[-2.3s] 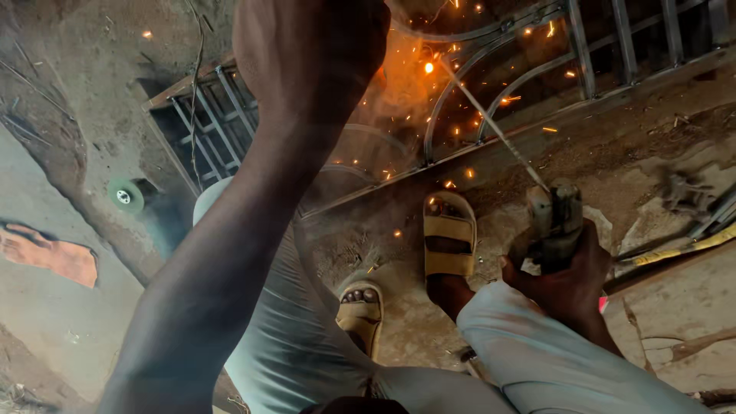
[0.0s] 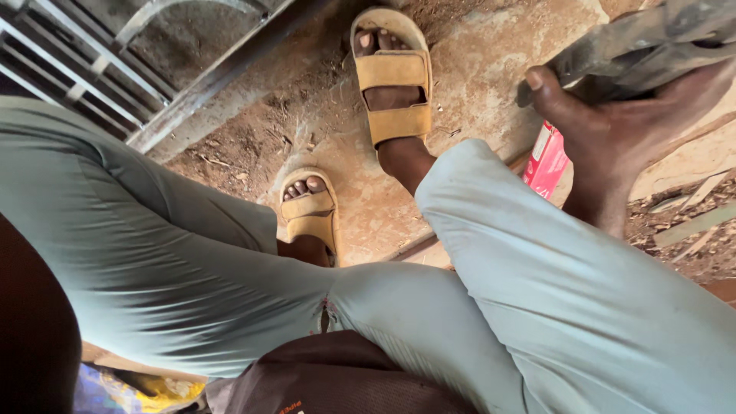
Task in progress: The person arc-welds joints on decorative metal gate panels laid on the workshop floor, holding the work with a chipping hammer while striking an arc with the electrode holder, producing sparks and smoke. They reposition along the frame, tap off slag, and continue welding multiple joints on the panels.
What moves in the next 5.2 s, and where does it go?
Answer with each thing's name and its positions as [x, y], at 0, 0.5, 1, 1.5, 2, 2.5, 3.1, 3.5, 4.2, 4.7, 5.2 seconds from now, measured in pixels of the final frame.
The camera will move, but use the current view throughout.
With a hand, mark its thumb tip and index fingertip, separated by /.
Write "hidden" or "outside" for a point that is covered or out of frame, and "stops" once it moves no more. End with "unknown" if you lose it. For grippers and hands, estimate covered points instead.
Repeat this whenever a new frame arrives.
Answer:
electrode holder with welding rod: [650, 52] outside outside outside outside outside outside outside outside outside outside
right hand: [544, 86]/[700, 20] [471, 15]/outside outside outside outside outside outside outside outside outside outside

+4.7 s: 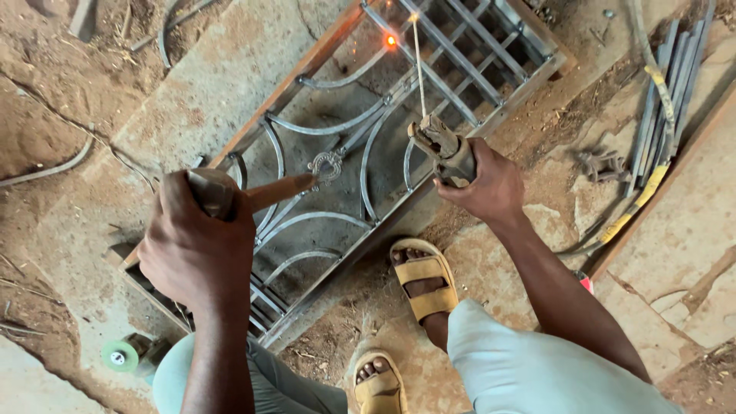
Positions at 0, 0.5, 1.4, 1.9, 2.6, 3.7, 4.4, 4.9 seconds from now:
electrode holder with welding rod: [445, 151] [442, 149] [440, 148] [453, 185] [457, 177] [455, 174] [454, 173] [439, 203]
left hand: [221, 186]/[196, 195] [227, 181]/[201, 192] [233, 181]/[204, 188] [235, 190]/[197, 190] [229, 187]/[198, 194] [227, 179]/[198, 187] [234, 183]/[201, 191] [237, 189]/[202, 194]
right hand: [437, 181]/[465, 144] [432, 178]/[460, 142] [429, 178]/[458, 138] [440, 211]/[469, 176] [444, 209]/[475, 182] [441, 205]/[472, 169] [441, 204]/[472, 171] [432, 233]/[456, 196]

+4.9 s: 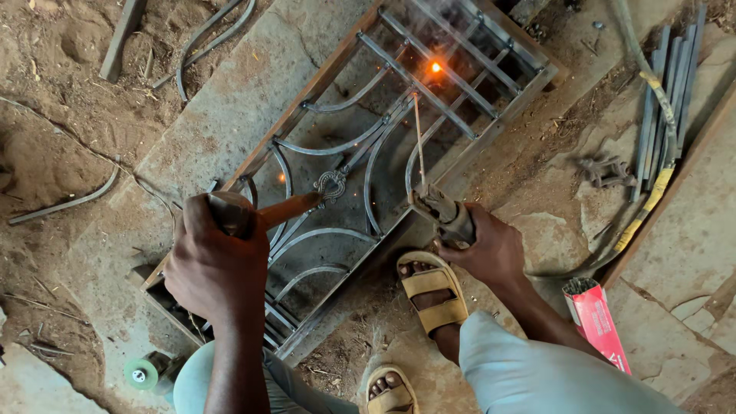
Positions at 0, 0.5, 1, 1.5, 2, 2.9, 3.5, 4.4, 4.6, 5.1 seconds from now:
electrode holder with welding rod: [444, 215] [445, 208] [444, 206] [444, 205] [448, 221] [462, 232] [462, 232] [462, 227] [468, 224] [471, 207]
right hand: [439, 245]/[461, 207] [439, 236]/[462, 199] [438, 234]/[460, 196] [438, 232]/[461, 195] [440, 247]/[465, 211] [451, 261]/[479, 228] [450, 258]/[479, 226] [448, 255]/[476, 221] [453, 254]/[483, 220] [457, 233]/[486, 202]

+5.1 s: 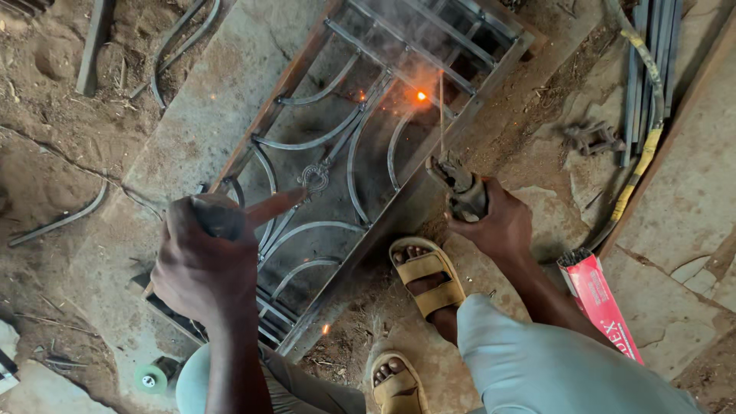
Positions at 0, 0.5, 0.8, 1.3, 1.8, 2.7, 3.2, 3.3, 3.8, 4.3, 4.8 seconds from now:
electrode holder with welding rod: [460, 187] [459, 183] [460, 182] [460, 179] [460, 176] [463, 175] [474, 164] [473, 153] [469, 148] stops
right hand: [448, 215]/[474, 181] [447, 213]/[475, 183] [448, 213]/[475, 182] [448, 210]/[475, 176] [448, 208]/[475, 175] [446, 208]/[474, 177] [455, 194]/[488, 165] [457, 186]/[488, 159] [454, 180]/[482, 152] stops

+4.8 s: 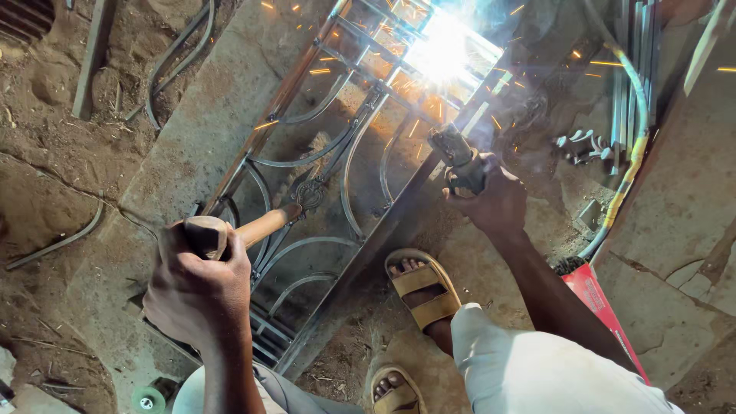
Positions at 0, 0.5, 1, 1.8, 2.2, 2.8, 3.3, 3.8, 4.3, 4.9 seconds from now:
electrode holder with welding rod: [459, 159] [458, 155] [459, 153] [463, 151] [465, 150] [447, 143] [444, 130] [438, 123] stops
right hand: [445, 191]/[474, 162] [442, 186]/[467, 164] [445, 187]/[473, 159] [445, 187]/[478, 159] [445, 186]/[477, 161] [440, 177]/[463, 142] [431, 163]/[451, 124] [432, 162]/[461, 123] [430, 160]/[457, 116] [431, 159]/[461, 117]

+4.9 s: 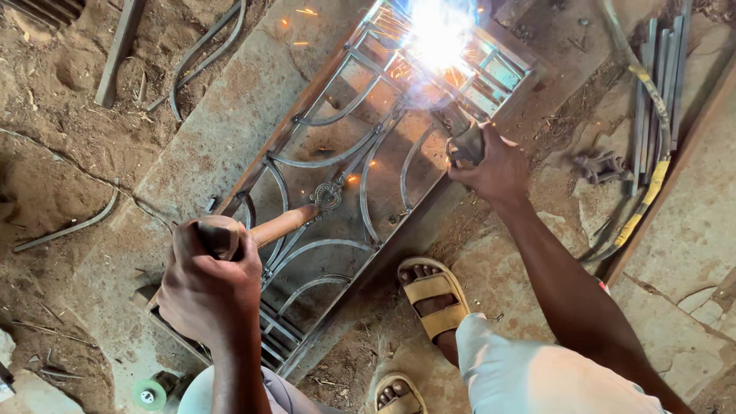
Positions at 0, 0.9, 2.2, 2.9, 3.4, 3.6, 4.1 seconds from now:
electrode holder with welding rod: [460, 133] [452, 126] [435, 101] stops
right hand: [448, 169]/[481, 130] [441, 162]/[470, 123] [429, 140]/[457, 102] [428, 139]/[458, 97] [427, 140]/[453, 98] [428, 141]/[454, 95] [427, 139]/[455, 88]

